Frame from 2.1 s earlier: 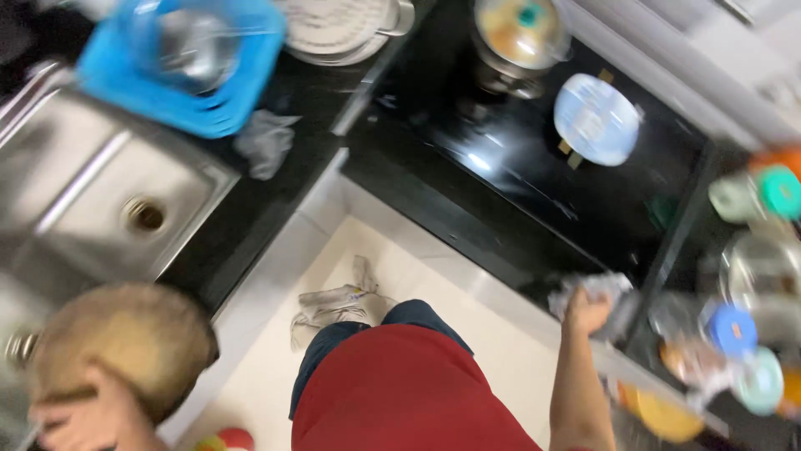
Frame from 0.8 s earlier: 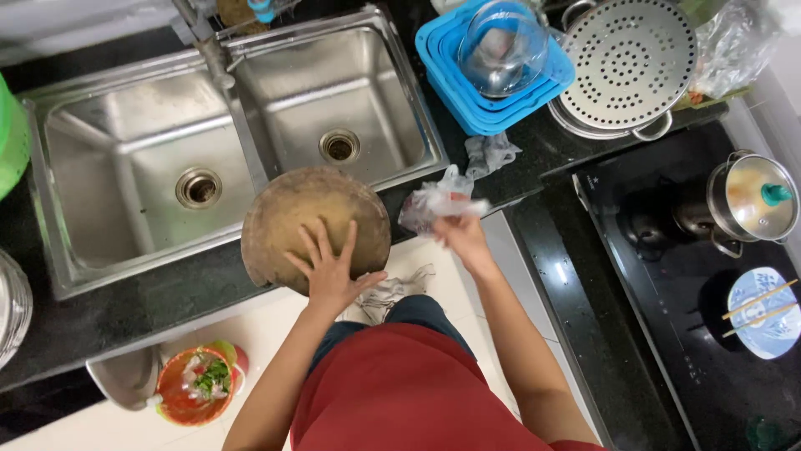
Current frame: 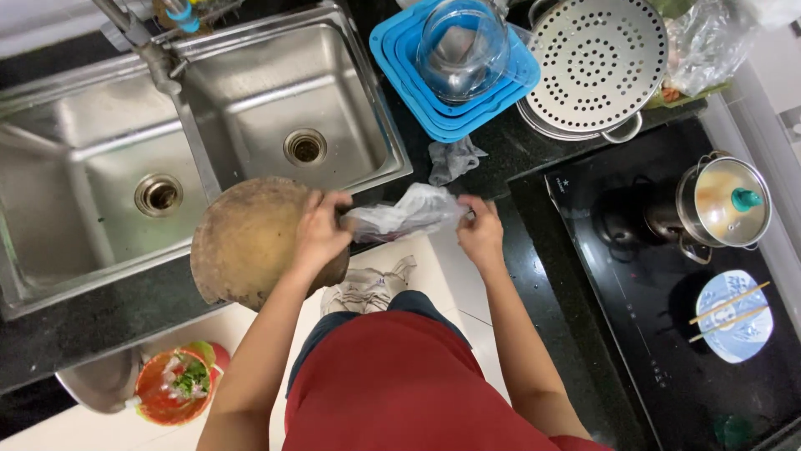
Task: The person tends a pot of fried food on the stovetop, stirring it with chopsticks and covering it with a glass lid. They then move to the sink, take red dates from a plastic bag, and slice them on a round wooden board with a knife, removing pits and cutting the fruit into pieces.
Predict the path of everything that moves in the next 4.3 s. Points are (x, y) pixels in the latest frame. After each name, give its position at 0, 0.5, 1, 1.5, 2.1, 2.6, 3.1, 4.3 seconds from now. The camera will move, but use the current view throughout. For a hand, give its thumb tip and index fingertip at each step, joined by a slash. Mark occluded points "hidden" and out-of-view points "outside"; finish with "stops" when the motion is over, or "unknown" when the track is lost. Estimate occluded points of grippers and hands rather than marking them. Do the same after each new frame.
clear plastic bag of red dates: (403, 215) (413, 210) (148, 285) (137, 326) (151, 306) (151, 302) (134, 302) (150, 298)
left hand: (351, 220)/(344, 200) (372, 205)/(377, 196) (62, 374)/outside (79, 389)/(57, 389) (61, 370)/(36, 362) (114, 365)/(53, 331) (86, 361)/(13, 327) (77, 365)/(55, 351)
right hand: (462, 215)/(459, 206) (468, 193)/(470, 196) (214, 249)/(209, 245) (136, 298)/(105, 282) (117, 351)/(40, 313) (153, 331)/(97, 293) (151, 319)/(88, 304) (148, 278)/(153, 276)

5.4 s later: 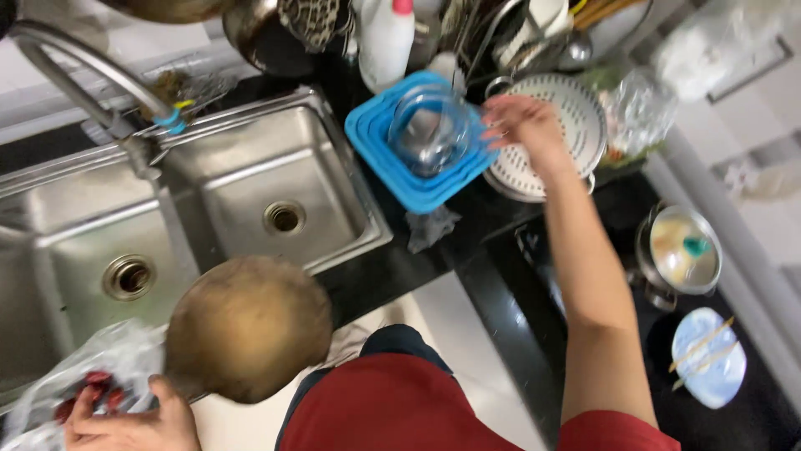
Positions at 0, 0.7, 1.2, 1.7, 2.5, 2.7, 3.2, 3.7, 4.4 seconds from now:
knife with wooden handle: hidden hidden hidden hidden (359, 318) (364, 330) (346, 359) (349, 326) (296, 323)
red date: hidden hidden hidden hidden hidden hidden (83, 380) (258, 308) (266, 315)
left hand: (154, 397)/(106, 405) (283, 379)/(259, 390) (299, 373)/(266, 379) (238, 398)/(216, 397) (116, 379)/(114, 365) (119, 374)/(112, 359) (97, 384)/(82, 378) (261, 319)/(251, 307) (269, 318)/(260, 310)
right hand: (501, 117)/(488, 104) outside unknown

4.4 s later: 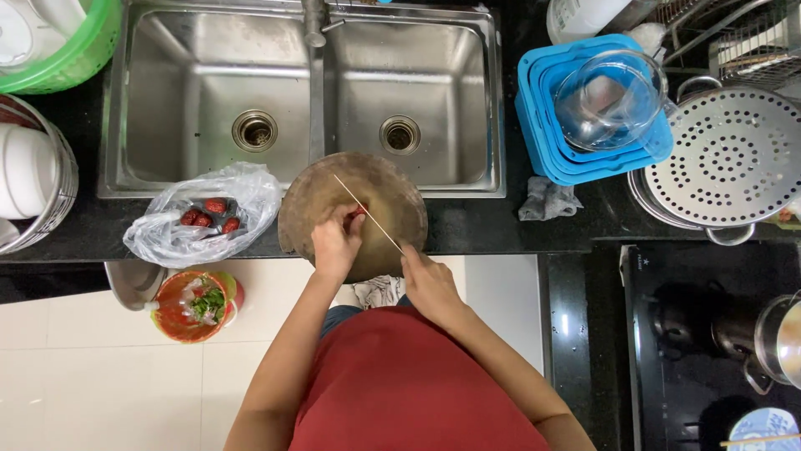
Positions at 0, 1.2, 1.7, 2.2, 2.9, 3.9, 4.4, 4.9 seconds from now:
knife with wooden handle: (382, 229) (385, 239) (379, 236) (380, 232) (380, 241) (387, 243) stops
left hand: (360, 216)/(354, 204) (359, 229)/(354, 216) (355, 224)/(353, 214) (353, 242)/(357, 217) (357, 232)/(359, 221) (353, 230)/(348, 218) (344, 228)/(347, 214) (356, 216)/(339, 214)
right hand: (405, 261)/(404, 246) (416, 282)/(410, 261) (408, 276)/(404, 256) (410, 279)/(403, 250) (412, 285)/(405, 261) (414, 276)/(411, 264) stops

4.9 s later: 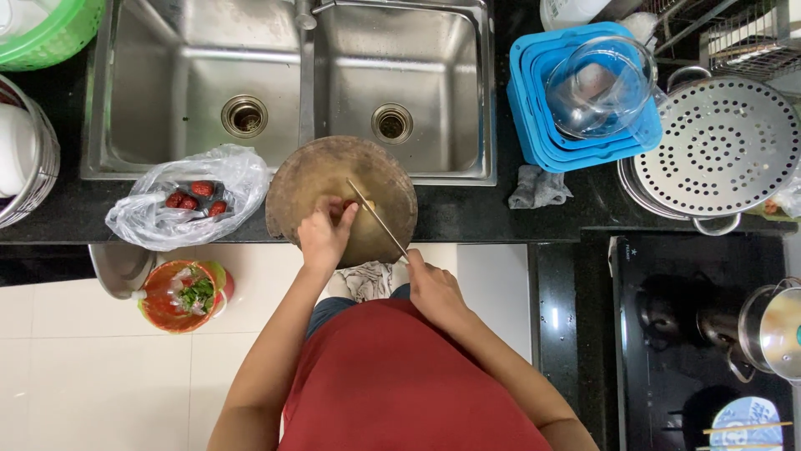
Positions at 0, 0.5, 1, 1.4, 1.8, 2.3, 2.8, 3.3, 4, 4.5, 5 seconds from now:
knife with wooden handle: (390, 234) (389, 241) (381, 241) (376, 233) (380, 241) (372, 237) (374, 239) (378, 240) stops
red date: (347, 207) (345, 206) (349, 209) (352, 209) (356, 216) (349, 213) (353, 214) (357, 217) (357, 221) (352, 228) (346, 234)
left hand: (355, 207)/(337, 204) (347, 210)/(336, 201) (352, 213)/(346, 210) (350, 215)/(346, 210) (355, 224)/(349, 219) (344, 224)/(343, 216) (349, 220)/(345, 217) (353, 229)/(353, 222) (355, 227)/(351, 222) (348, 233)/(349, 229) (345, 238)/(342, 236)

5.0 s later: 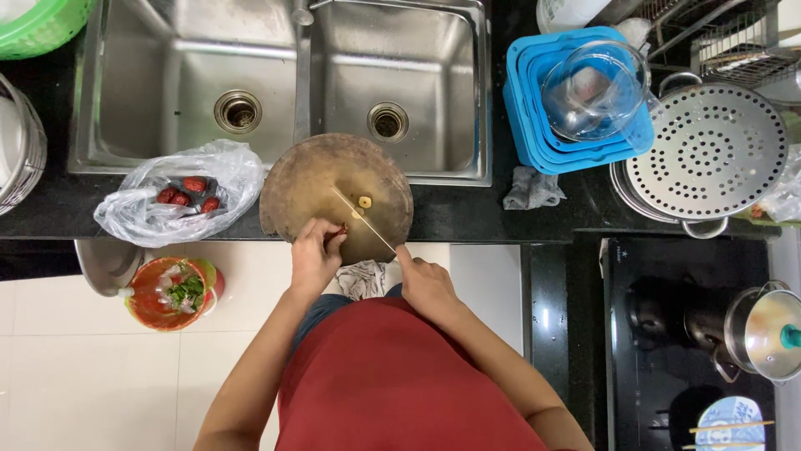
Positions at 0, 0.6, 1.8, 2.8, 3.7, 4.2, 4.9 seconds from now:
red date: (342, 231) (353, 194) (357, 186) stops
red date: (194, 184) (194, 184) (269, 195) (344, 200) (346, 202) (343, 209) (350, 221)
left hand: (341, 234)/(338, 231) (351, 201)/(346, 192) (277, 202)/(261, 189) (343, 225)/(341, 200) (342, 224)/(344, 205) (343, 215)/(338, 207) (353, 229)/(349, 219)
right hand: (411, 275)/(402, 252) (403, 258)/(406, 249) (393, 263)/(395, 253) (401, 275)/(395, 254) (398, 267)/(392, 244) (399, 275)/(392, 251) (409, 279)/(402, 259)

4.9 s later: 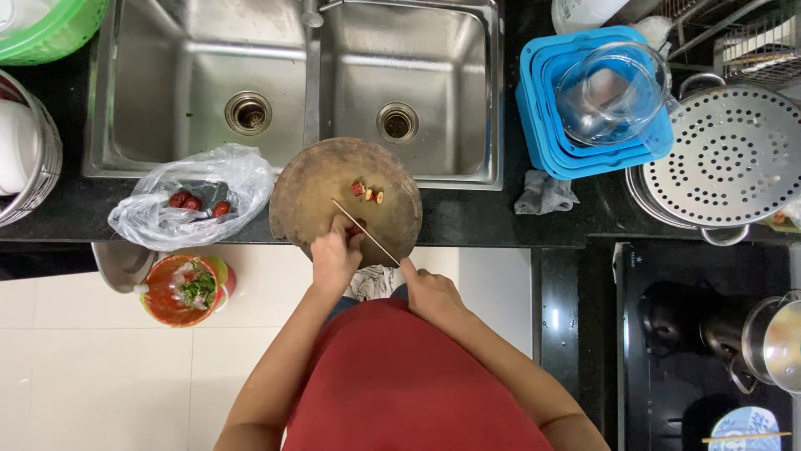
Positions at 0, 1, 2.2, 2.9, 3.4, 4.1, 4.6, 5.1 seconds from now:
knife with wooden handle: (379, 246) (369, 238) (379, 234) (367, 234) (375, 241) (366, 235) (369, 236) (373, 239)
red date: (357, 227) (351, 222) (345, 213) (344, 210) (351, 217) stops
left hand: (360, 235)/(356, 225) (347, 231)/(351, 221) (343, 221)/(337, 209) (344, 220)/(344, 210) (351, 225)/(348, 213) (345, 221)/(337, 214) (345, 239)/(346, 221) (348, 227)/(339, 219)
right hand: (415, 284)/(408, 264) (405, 278)/(398, 256) (404, 266)/(404, 253) (402, 278)/(396, 255) (411, 282)/(404, 261) (400, 273)/(393, 254) (402, 277)/(396, 256) (406, 278)/(400, 259)

